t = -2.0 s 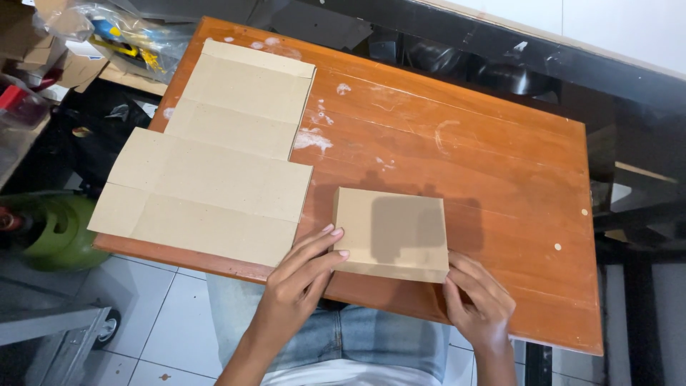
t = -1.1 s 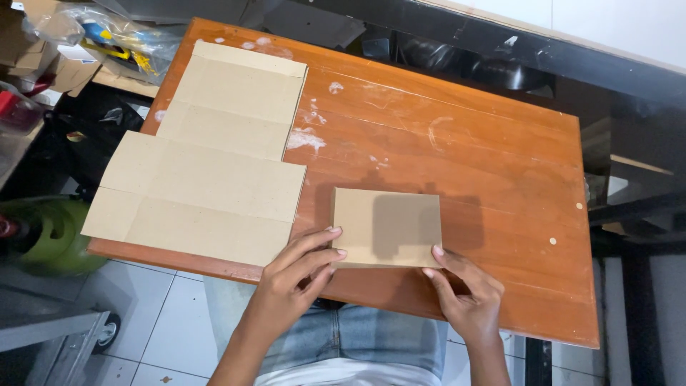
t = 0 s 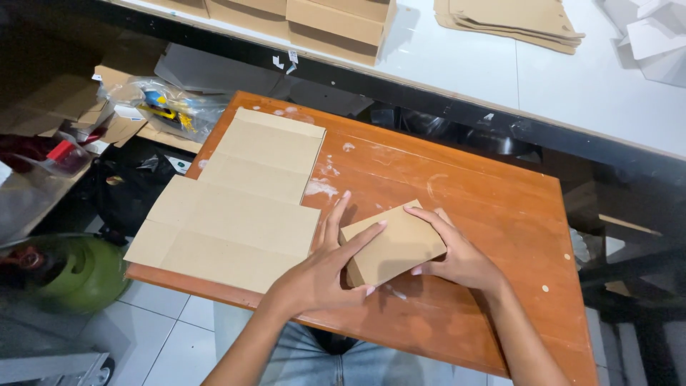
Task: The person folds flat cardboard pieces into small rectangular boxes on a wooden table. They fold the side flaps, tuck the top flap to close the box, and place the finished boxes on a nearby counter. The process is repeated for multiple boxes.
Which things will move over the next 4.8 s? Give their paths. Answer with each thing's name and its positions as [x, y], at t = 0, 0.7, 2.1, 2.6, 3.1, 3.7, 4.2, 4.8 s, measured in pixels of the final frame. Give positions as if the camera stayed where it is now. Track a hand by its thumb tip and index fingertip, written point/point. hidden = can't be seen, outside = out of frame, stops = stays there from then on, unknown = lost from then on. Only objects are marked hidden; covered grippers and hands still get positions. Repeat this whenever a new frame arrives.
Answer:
flat cardboard box blank: [242, 204] [242, 204] [242, 204] [242, 204] [242, 204] [242, 204] [254, 199] [258, 192]
left hand: [379, 297]/[387, 228] [362, 268]/[339, 206] [193, 233]/[203, 222] [191, 234]/[198, 221] [190, 233]/[199, 223] [203, 262]/[205, 233] [186, 251]/[199, 242] [186, 246]/[199, 230]
right hand: [407, 279]/[408, 210] [406, 290]/[399, 221] unknown

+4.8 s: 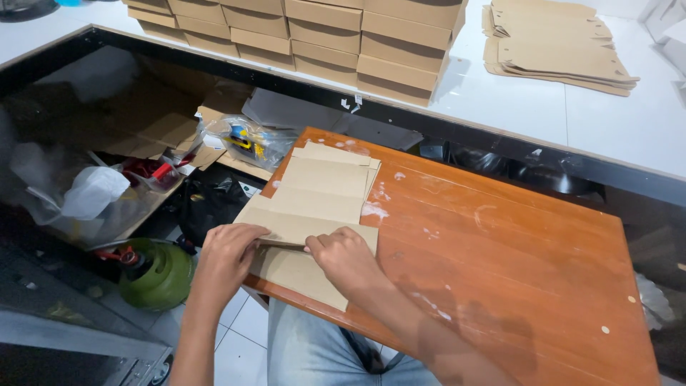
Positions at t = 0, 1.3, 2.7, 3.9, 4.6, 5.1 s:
flat cardboard box blank: [316, 209] [466, 281] [476, 298] [473, 296] [474, 288] [475, 288]
left hand: [257, 247]/[269, 235] [428, 296]/[448, 272] [428, 320]/[433, 280] [421, 342]/[437, 307] [453, 305]/[456, 268] [451, 298]/[459, 273]
right hand: [316, 248]/[319, 251] [399, 339]/[435, 292] [432, 324]/[439, 286] [500, 352]/[481, 338] [478, 297]/[468, 273] [535, 314]/[553, 289]

